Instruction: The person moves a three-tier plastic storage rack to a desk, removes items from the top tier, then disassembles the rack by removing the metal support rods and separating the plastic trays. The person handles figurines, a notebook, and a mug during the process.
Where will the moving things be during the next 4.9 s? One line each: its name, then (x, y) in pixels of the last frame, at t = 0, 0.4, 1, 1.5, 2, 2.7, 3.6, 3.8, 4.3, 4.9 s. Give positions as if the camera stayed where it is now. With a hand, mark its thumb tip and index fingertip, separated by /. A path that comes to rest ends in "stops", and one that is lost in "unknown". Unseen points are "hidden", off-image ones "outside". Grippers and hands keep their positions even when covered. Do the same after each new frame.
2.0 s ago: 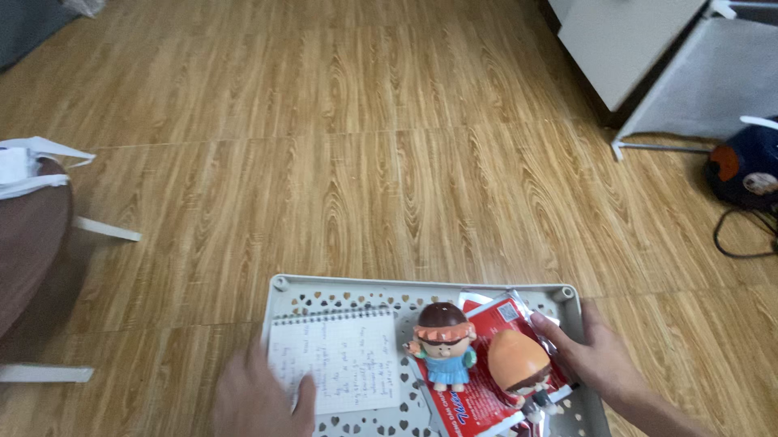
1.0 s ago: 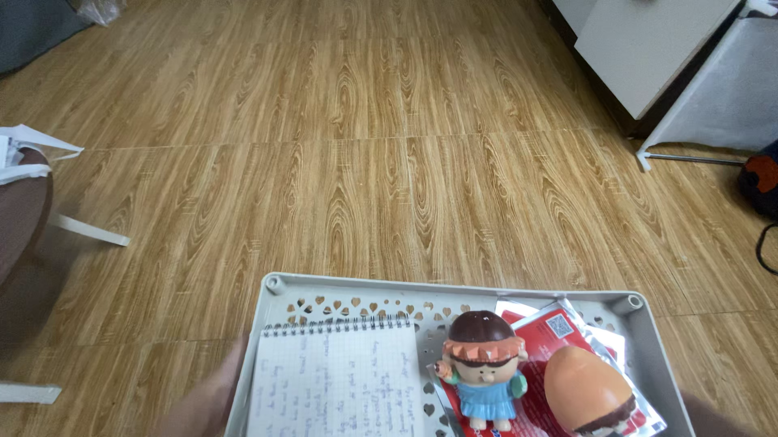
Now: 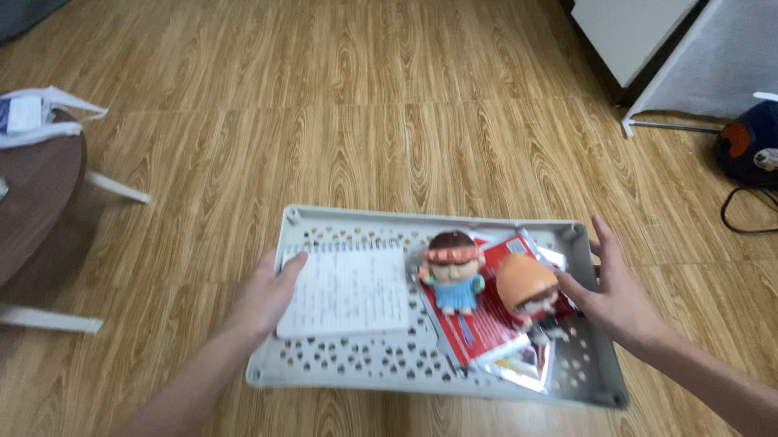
three-tier plastic storage rack: (435, 306) (435, 289) (443, 299) (473, 326) outside hidden hidden hidden hidden hidden
figurine with blue dress and headband: (452, 272) (452, 254) (456, 260) (489, 269) (736, 306) outside hidden hidden hidden hidden
figurine with orange hood: (530, 294) (527, 279) (535, 287) (596, 309) outside outside hidden hidden hidden hidden
red and white packet: (484, 306) (480, 291) (487, 302) (517, 322) (686, 369) outside hidden hidden hidden hidden
red and white packet with yellow stripe: (517, 356) (513, 339) (519, 356) (574, 402) outside outside hidden hidden hidden hidden
spiral notebook with handwriting: (345, 289) (345, 266) (343, 271) (340, 283) (429, 319) outside hidden hidden hidden hidden
left hand: (301, 256)/(298, 260) (304, 267)/(293, 262) (296, 276)/(293, 275) (275, 286)/(271, 282) (309, 318)/(290, 295) outside/(768, 139) unknown
right hand: (557, 270)/(594, 223) (558, 286)/(567, 290) (569, 295)/(566, 321) (635, 319)/(617, 353) outside outside unknown

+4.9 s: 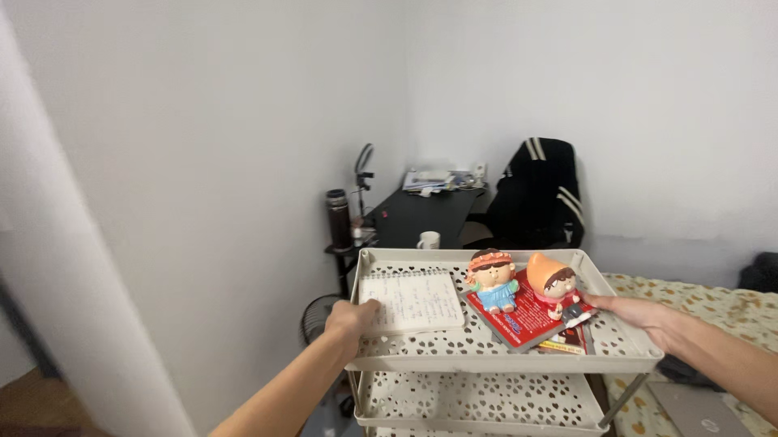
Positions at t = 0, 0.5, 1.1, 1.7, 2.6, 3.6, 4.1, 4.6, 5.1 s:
three-tier plastic storage rack: (489, 348) (521, 268) (499, 209) (464, 181) (430, 181) (430, 182) (428, 173) stops
figurine with blue dress and headband: (494, 280) (526, 213) (501, 169) (464, 148) (425, 151) (423, 158) (427, 150) stops
figurine with orange hood: (556, 288) (573, 220) (532, 169) (486, 146) (440, 147) (436, 152) (435, 143) stops
red and white packet: (521, 314) (546, 239) (516, 185) (476, 159) (436, 158) (434, 163) (435, 154) stops
red and white packet with yellow stripe: (565, 339) (576, 259) (537, 194) (491, 164) (447, 158) (445, 161) (445, 159) stops
spiral notebook with handwriting: (411, 301) (466, 224) (462, 180) (436, 159) (407, 166) (410, 176) (414, 164) stops
left hand: (375, 303)/(368, 315) (438, 228)/(431, 240) (440, 186)/(434, 196) (420, 165)/(414, 174) (402, 167)/(397, 175) (407, 171)/(395, 172) (421, 170)/(412, 166) stops
right hand: (583, 295)/(573, 310) (593, 231)/(590, 250) (546, 180)/(542, 190) (494, 153)/(494, 162) (441, 158)/(441, 163) (433, 164)/(430, 160) (438, 160)/(429, 153) (438, 157)/(431, 151) (431, 152)/(425, 145)

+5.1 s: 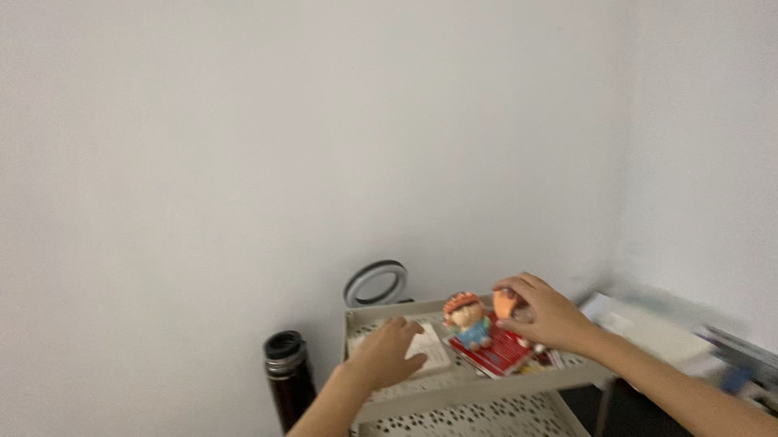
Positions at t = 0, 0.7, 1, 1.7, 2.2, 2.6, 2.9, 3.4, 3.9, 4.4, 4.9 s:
figurine with orange hood: (513, 311) (510, 317) (520, 310) (644, 293) (653, 418) outside outside hidden hidden hidden (635, 413)
left hand: (421, 362)/(418, 334) (435, 342)/(433, 324) (455, 338)/(448, 312) (476, 307)/(450, 274) (458, 312)/(435, 300) (591, 307)/(577, 289) (680, 362)/(652, 336) (661, 410)/(647, 401) (637, 404)/(624, 398) (630, 401)/(620, 396) (651, 323)/(631, 311)
right hand: (499, 327)/(494, 293) (491, 338)/(487, 288) (506, 320)/(512, 284) (624, 294)/(654, 270) (641, 423)/(659, 395) outside outside/(663, 435) (634, 428)/(623, 416) (606, 418)/(608, 401) (619, 422)/(625, 397) (648, 340)/(640, 311)

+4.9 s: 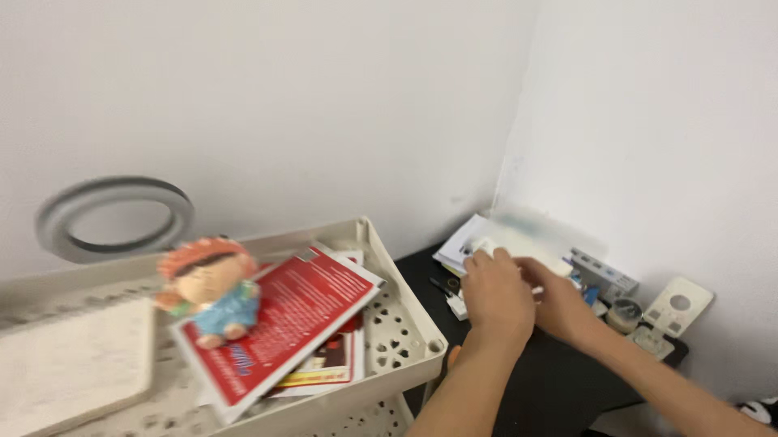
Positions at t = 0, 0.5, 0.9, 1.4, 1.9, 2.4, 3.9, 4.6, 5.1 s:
figurine with blue dress and headband: (212, 290) (212, 290) (273, 291) (278, 293) (291, 279) (546, 245) (519, 360) (538, 366) (538, 366)
left hand: (521, 279)/(501, 262) (370, 215)/(365, 189) (208, 340)/(198, 293) (240, 317)/(214, 274) (243, 261)/(250, 237) (511, 215)/(515, 201) (511, 349)/(507, 348) (536, 311)/(530, 304) (579, 233)/(570, 215)
right hand: (514, 296)/(512, 260) (384, 241)/(373, 177) (275, 330)/(283, 242) (281, 296)/(309, 230) (280, 281)/(315, 228) (530, 245)/(526, 211) (517, 360)/(519, 337) (544, 325)/(544, 295) (576, 236)/(560, 196)

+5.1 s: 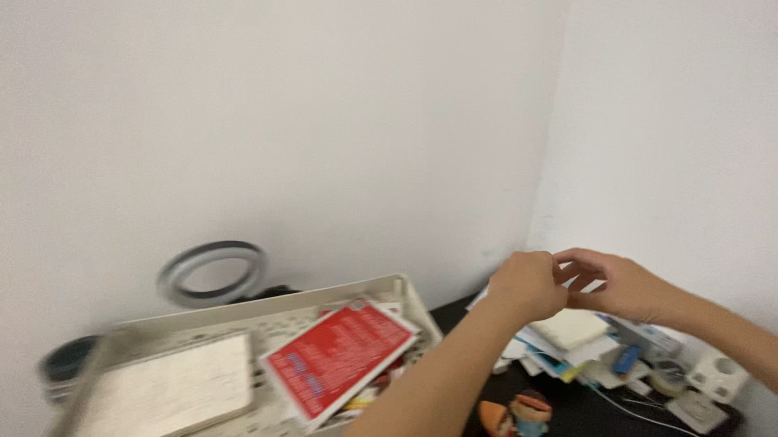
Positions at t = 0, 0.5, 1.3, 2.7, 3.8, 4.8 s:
red and white packet: (340, 358) (340, 358) (352, 364) (625, 287) outside outside
left hand: (558, 296)/(554, 279) (340, 358)/(343, 323) (301, 409)/(287, 361) (575, 290)/(569, 293) outside (610, 328)/(596, 303)
right hand: (554, 299)/(544, 263) (420, 362)/(407, 308) (382, 388)/(371, 350) (663, 332)/(650, 338) outside (615, 318)/(596, 291)

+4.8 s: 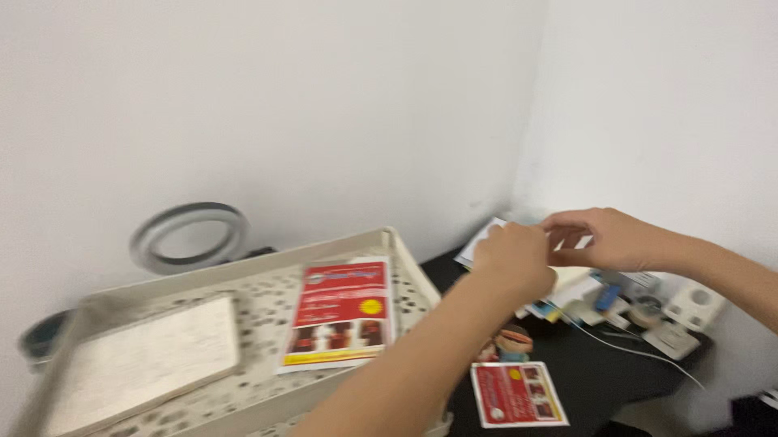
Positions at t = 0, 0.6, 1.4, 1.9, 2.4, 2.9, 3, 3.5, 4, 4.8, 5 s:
spiral notebook with handwriting: (148, 362) (148, 362) (169, 370) (176, 362) (293, 241) (584, 286) (604, 312) (584, 357) (565, 357) (571, 358) (571, 358)
left hand: (538, 272)/(530, 249) (235, 353)/(228, 303) (212, 362)/(199, 314) (215, 320)/(202, 311) (294, 198)/(305, 222) (533, 271)/(533, 275) (552, 295)/(547, 298) (546, 355)/(550, 354) (541, 357)/(539, 351) (602, 318)/(594, 318) (610, 270)/(589, 268)
right hand: (543, 261)/(531, 238) (272, 340)/(264, 296) (363, 319)/(365, 271) (369, 278)/(391, 246) (341, 222)/(347, 243) (611, 268)/(601, 279) (631, 296)/(620, 306) (605, 354)/(597, 357) (579, 357)/(576, 358) (601, 312)/(595, 308) (589, 257)/(584, 253)

